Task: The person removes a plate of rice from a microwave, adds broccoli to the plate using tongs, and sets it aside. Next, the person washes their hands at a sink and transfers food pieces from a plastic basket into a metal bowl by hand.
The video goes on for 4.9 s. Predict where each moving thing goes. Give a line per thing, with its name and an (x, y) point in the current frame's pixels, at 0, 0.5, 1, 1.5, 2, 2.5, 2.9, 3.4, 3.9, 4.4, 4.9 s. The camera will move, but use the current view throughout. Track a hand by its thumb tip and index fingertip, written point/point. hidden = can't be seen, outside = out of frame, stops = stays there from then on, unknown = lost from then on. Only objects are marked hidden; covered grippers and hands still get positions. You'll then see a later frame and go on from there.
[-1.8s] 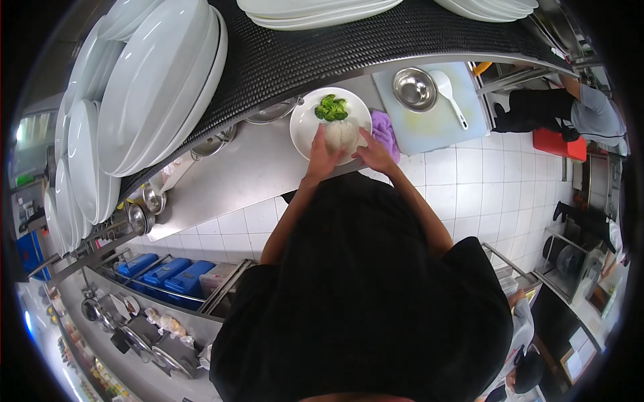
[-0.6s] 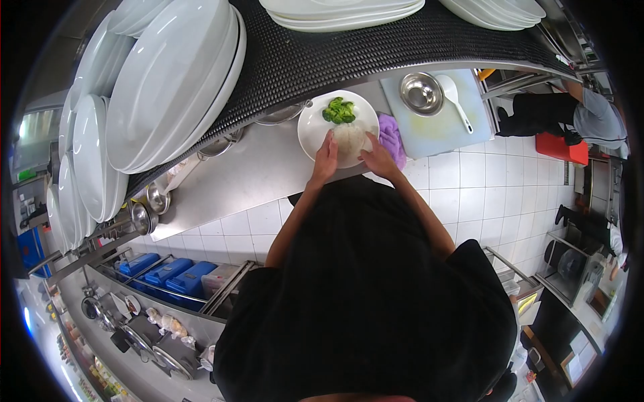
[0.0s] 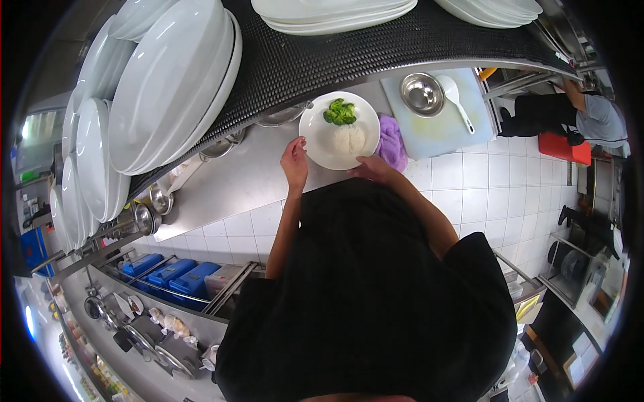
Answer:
white plate of rice and broccoli: (339, 130) (350, 100) hidden hidden hidden hidden (326, 63) stops
small steel bowl: (423, 94) (423, 94) (423, 94) (423, 94) (423, 94) (410, 101) (228, 179) (156, 200) stops
steel mesh strainer: (220, 146) (220, 146) (220, 146) (220, 146) (220, 146) (220, 146) (220, 146) (220, 146) (220, 146) (220, 146) (199, 142)
left hand: (300, 143)/(302, 138) (278, 162)/(280, 155) (267, 170)/(269, 162) (274, 168)/(277, 160) (268, 166)/(272, 160) (233, 195)/(237, 190) (197, 250)/(200, 246) (197, 268)/(201, 265) (197, 262)/(201, 260) (192, 254)/(196, 250) (204, 251)/(209, 247)
right hand: (357, 158)/(351, 161) (355, 119)/(349, 120) (333, 66)/(328, 67) (325, 69)/(324, 73) (448, 107)/(452, 118) (423, 113)/(422, 113) (237, 177)/(240, 177) (159, 206)/(163, 207) (204, 149)/(201, 134) (229, 116)/(230, 102) (214, 110)/(213, 100)

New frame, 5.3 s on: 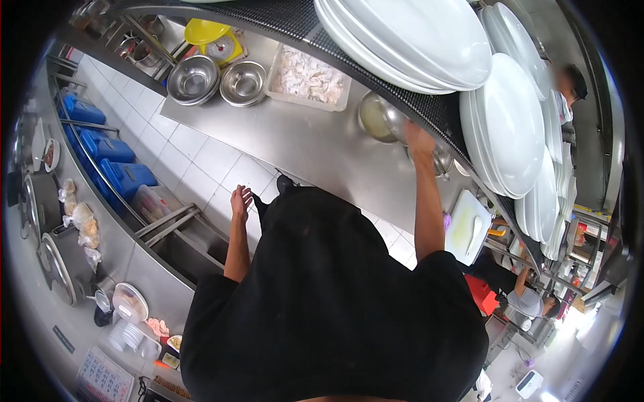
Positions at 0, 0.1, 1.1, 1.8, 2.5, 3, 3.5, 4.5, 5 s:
white rice paddle: (474, 231) (474, 231) (474, 231) (474, 231) (474, 231) (474, 231) (474, 231) (475, 231) (476, 193)
purple cloth: (447, 221) (447, 221) (447, 221) (447, 221) (447, 221) (447, 221) (441, 201) (409, 183) (409, 183)
metal tongs: hidden (384, 105) (384, 130) (423, 146) (394, 141) (373, 138) hidden hidden hidden
left hand: (238, 185)/(245, 186) (241, 185)/(248, 186) (229, 187)/(231, 191) (229, 193)/(232, 196) (235, 196)/(237, 200) (232, 188)/(237, 189) (377, 141)/(379, 135) (354, 159)/(352, 158) (342, 169)/(341, 166)
right hand: (412, 118)/(414, 105) (406, 119)/(406, 108) (397, 130)/(395, 125) (407, 138)/(407, 142) (393, 148)/(407, 147) (428, 200)/(437, 197) (437, 198)/(446, 191) (469, 246)/(475, 246) (480, 205)/(484, 199)

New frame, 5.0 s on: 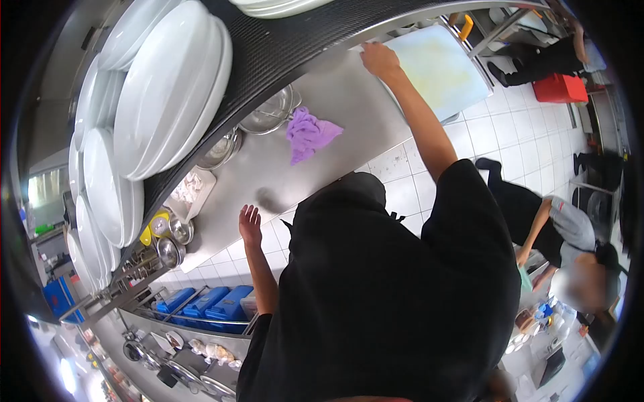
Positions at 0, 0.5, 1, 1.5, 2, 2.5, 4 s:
white rice paddle: (358, 48) hidden hidden hidden hidden hidden (295, 43)
left hand: (241, 211)/(247, 205) (251, 235)/(254, 227) (256, 239)/(258, 231) (257, 234)/(260, 225) (256, 237)/(259, 228) (261, 241)/(264, 233) (267, 251)/(269, 242)
right hand: (366, 55)/(365, 43) (335, 43)/(334, 34) (327, 41)/(327, 33) (318, 41)/(320, 33) (308, 45)/(311, 39) (306, 40)/(311, 35) (300, 45)/(300, 41)

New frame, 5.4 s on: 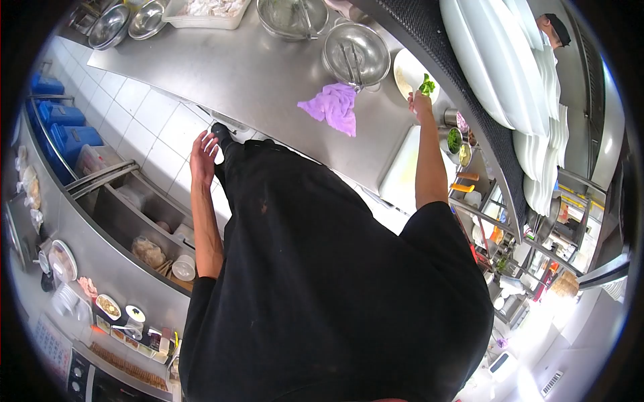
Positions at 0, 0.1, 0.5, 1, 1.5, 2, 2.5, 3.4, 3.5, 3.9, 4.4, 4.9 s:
white rice paddle: (410, 88) (412, 85) (408, 87) (156, 111) (39, 240) (31, 252) hidden hidden hidden hidden hidden hidden
left hand: (199, 138)/(207, 131) (199, 137)/(207, 130) (215, 129)/(218, 122) (164, 108)/(179, 102) (41, 236)/(40, 228) (32, 254)/(31, 252) (29, 231)/(33, 223) unknown
right hand: (417, 91)/(408, 95) (416, 91)/(410, 96) (406, 108)/(418, 101) (183, 108)/(185, 122) (109, 131)/(115, 132) (89, 115)/(95, 119) (55, 86)/(58, 84) unknown

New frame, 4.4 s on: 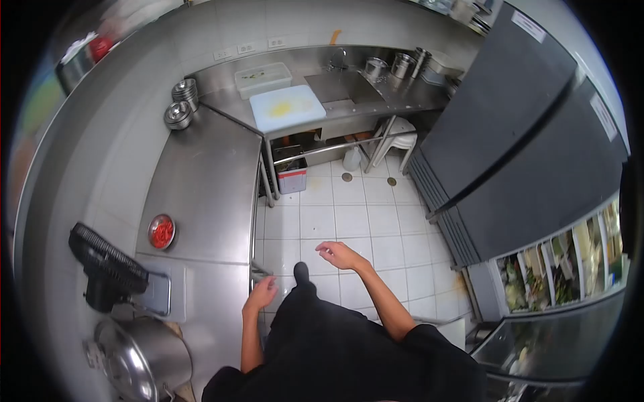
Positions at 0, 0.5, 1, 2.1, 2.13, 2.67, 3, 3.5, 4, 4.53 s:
dark gray sharpening stone: hidden hidden (342, 61) (356, 66) (356, 66) (358, 66) (368, 75) (368, 72) (360, 107) (356, 63)
left hand: (276, 286)/(273, 277) (308, 129)/(306, 125) (330, 92)/(327, 93) (354, 73)/(353, 74) (355, 72)/(353, 74) (355, 69)/(353, 72) (350, 60)/(349, 62) (344, 63)/(341, 66) (342, 80)/(339, 82) (345, 68)/(345, 70)
right hand: (322, 252)/(319, 249) (353, 111)/(347, 114) (342, 66)/(339, 69) (355, 73)/(362, 76) (355, 73)/(362, 75) (342, 69)/(343, 70) (363, 73)/(361, 75) (339, 68)/(336, 70) (358, 113)/(361, 112) (353, 69)/(354, 72)

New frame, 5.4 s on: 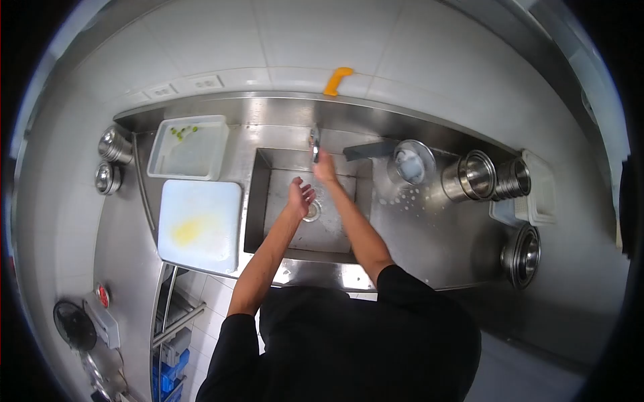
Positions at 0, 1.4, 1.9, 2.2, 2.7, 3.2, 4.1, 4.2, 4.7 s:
left hand: (300, 178)/(307, 178) (294, 219)/(300, 215) (291, 229)/(297, 228) (283, 239)/(289, 236) (285, 249)/(291, 245) (280, 253)/(286, 248) (273, 260)/(278, 254) stops
right hand: (312, 152)/(314, 149) (312, 142)/(318, 139) (312, 145)/(319, 138) (317, 144)/(322, 139) (328, 168)/(331, 162) (328, 143)/(328, 140) (336, 145)/(335, 147) (337, 145)/(335, 148) (323, 131)/(324, 134)

